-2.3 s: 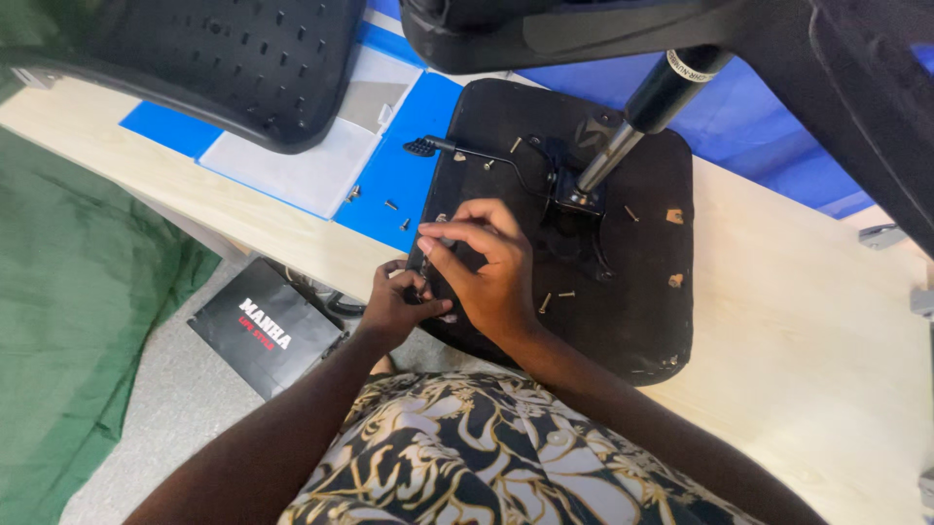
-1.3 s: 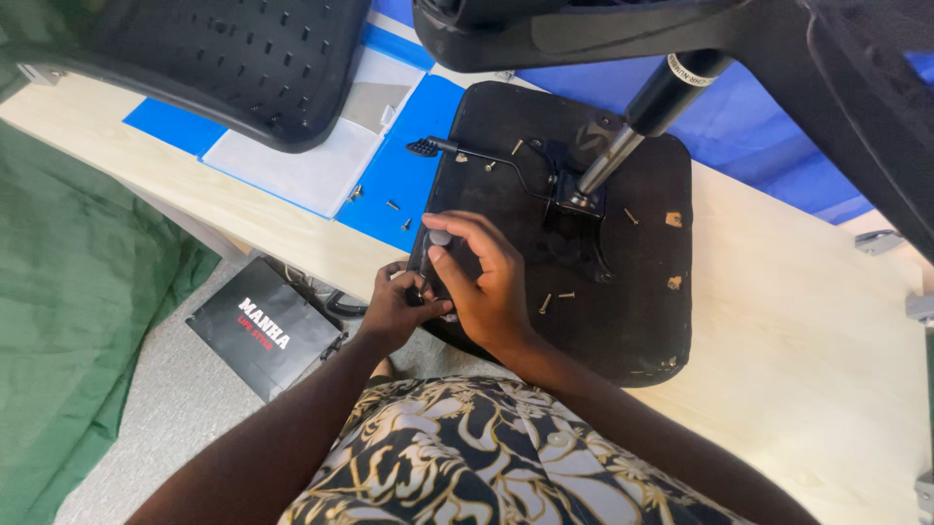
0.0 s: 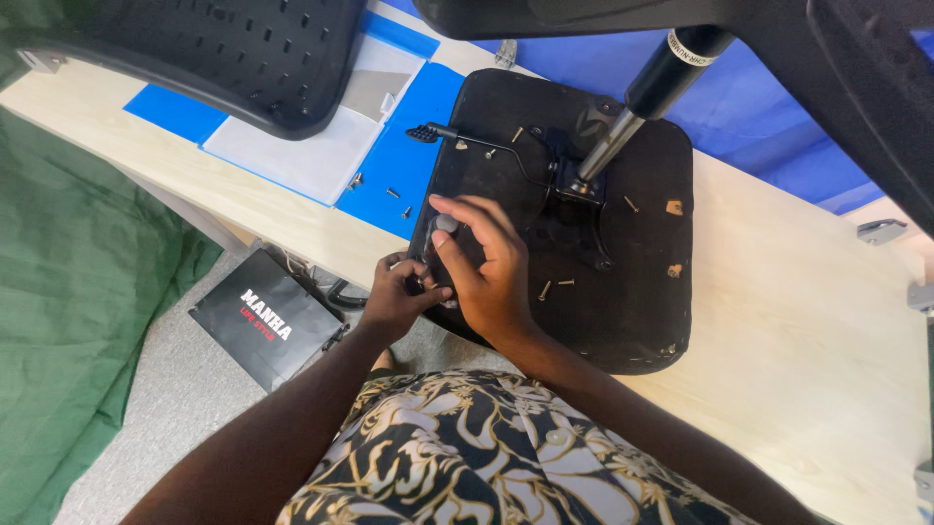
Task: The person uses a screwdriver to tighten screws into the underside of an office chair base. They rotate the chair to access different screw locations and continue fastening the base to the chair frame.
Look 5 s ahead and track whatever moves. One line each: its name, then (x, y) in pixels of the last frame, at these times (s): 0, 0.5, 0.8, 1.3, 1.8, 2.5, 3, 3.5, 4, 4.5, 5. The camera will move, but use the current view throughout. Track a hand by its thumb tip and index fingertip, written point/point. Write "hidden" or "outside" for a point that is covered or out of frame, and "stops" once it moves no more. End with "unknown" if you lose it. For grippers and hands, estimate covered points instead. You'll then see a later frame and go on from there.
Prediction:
right hand: (441, 235)/(437, 205) (429, 240)/(427, 214) (437, 237)/(429, 214) (441, 232)/(427, 209) (445, 231)/(433, 209) (449, 229)/(429, 211) (445, 234)/(439, 203) (453, 232)/(434, 209) (447, 231)/(435, 204) (428, 240)/(424, 218) (437, 237)/(429, 213)

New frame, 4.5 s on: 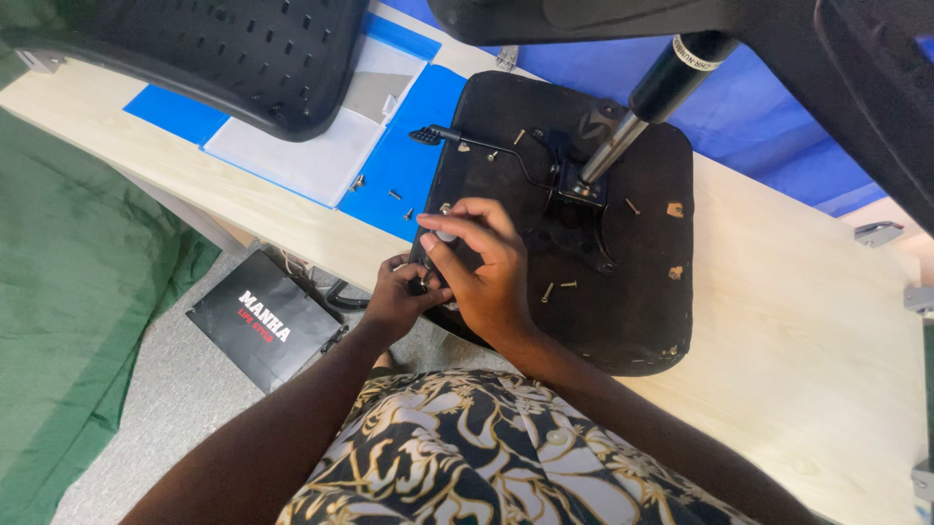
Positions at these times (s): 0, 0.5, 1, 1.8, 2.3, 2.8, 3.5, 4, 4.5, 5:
right hand: (430, 242)/(426, 220) (439, 239)/(431, 215) (450, 234)/(437, 205) (442, 238)/(433, 215) (454, 232)/(446, 204) (446, 239)/(445, 207) (444, 241)/(444, 214) (438, 244)/(440, 224) (442, 241)/(441, 217) (460, 236)/(447, 203)

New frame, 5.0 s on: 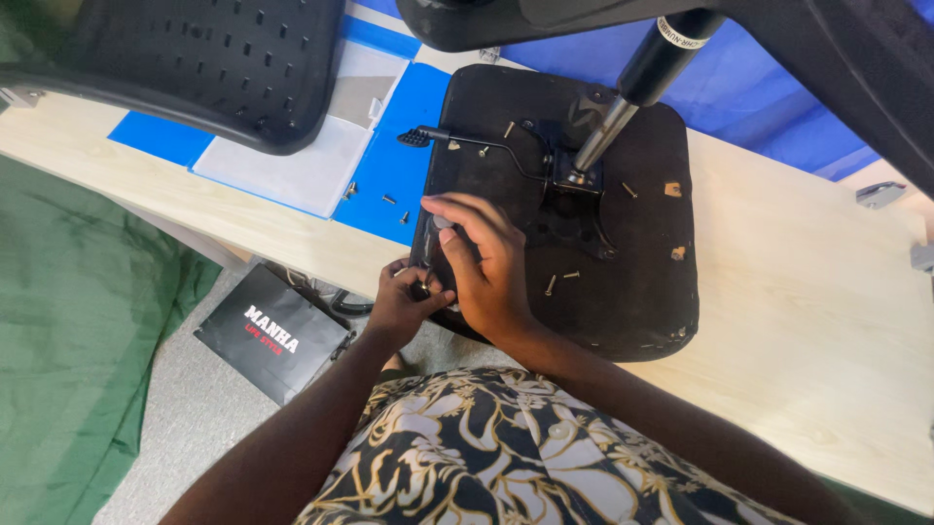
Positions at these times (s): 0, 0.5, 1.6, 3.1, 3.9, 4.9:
right hand: (446, 234)/(429, 203) (443, 234)/(425, 209) (441, 238)/(429, 209) (419, 244)/(418, 218) (419, 241)/(413, 216) (418, 242)/(410, 223)

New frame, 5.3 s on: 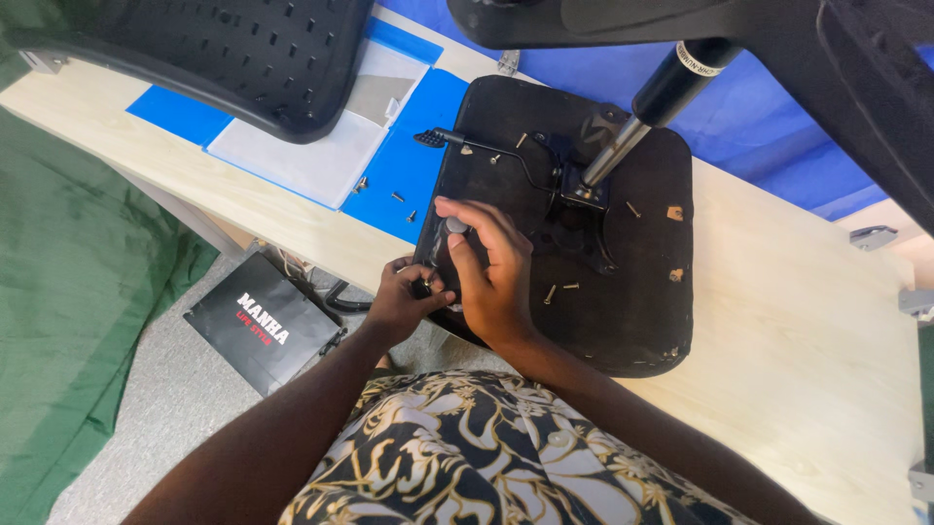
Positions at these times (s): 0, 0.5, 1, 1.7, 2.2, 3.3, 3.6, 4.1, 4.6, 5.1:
right hand: (455, 237)/(442, 204) (441, 242)/(440, 211) (433, 242)/(433, 222) (429, 241)/(430, 218) (437, 241)/(432, 220) (453, 235)/(437, 210) (431, 241)/(428, 218) (426, 243)/(429, 222) (440, 241)/(427, 218) (448, 235)/(431, 212)

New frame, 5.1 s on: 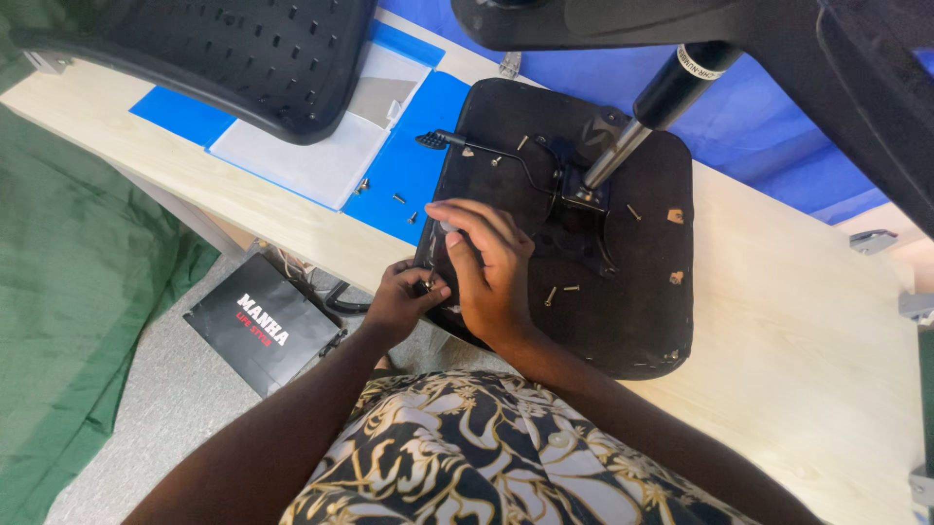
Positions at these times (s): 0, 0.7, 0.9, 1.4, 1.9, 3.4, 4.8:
right hand: (450, 235)/(433, 211) (430, 242)/(433, 222) (435, 242)/(433, 213) (428, 242)/(430, 222) (442, 231)/(438, 207) (433, 239)/(433, 217) (455, 232)/(442, 206)

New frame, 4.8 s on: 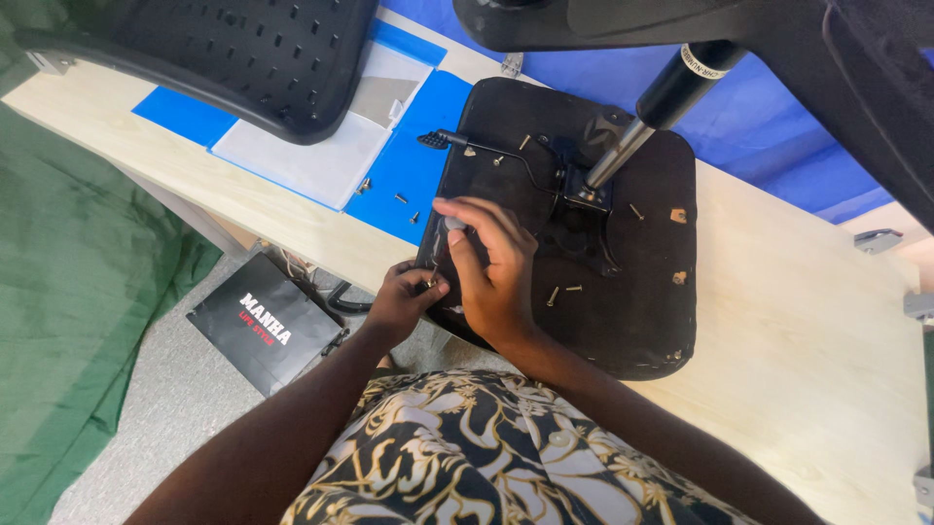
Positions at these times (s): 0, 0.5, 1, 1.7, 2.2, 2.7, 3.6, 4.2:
right hand: (456, 231)/(443, 205) (452, 231)/(446, 205) (446, 236)/(447, 206) (459, 228)/(449, 199) (447, 234)/(446, 203) (438, 237)/(439, 213) (459, 231)/(446, 205) (468, 225)/(444, 200)

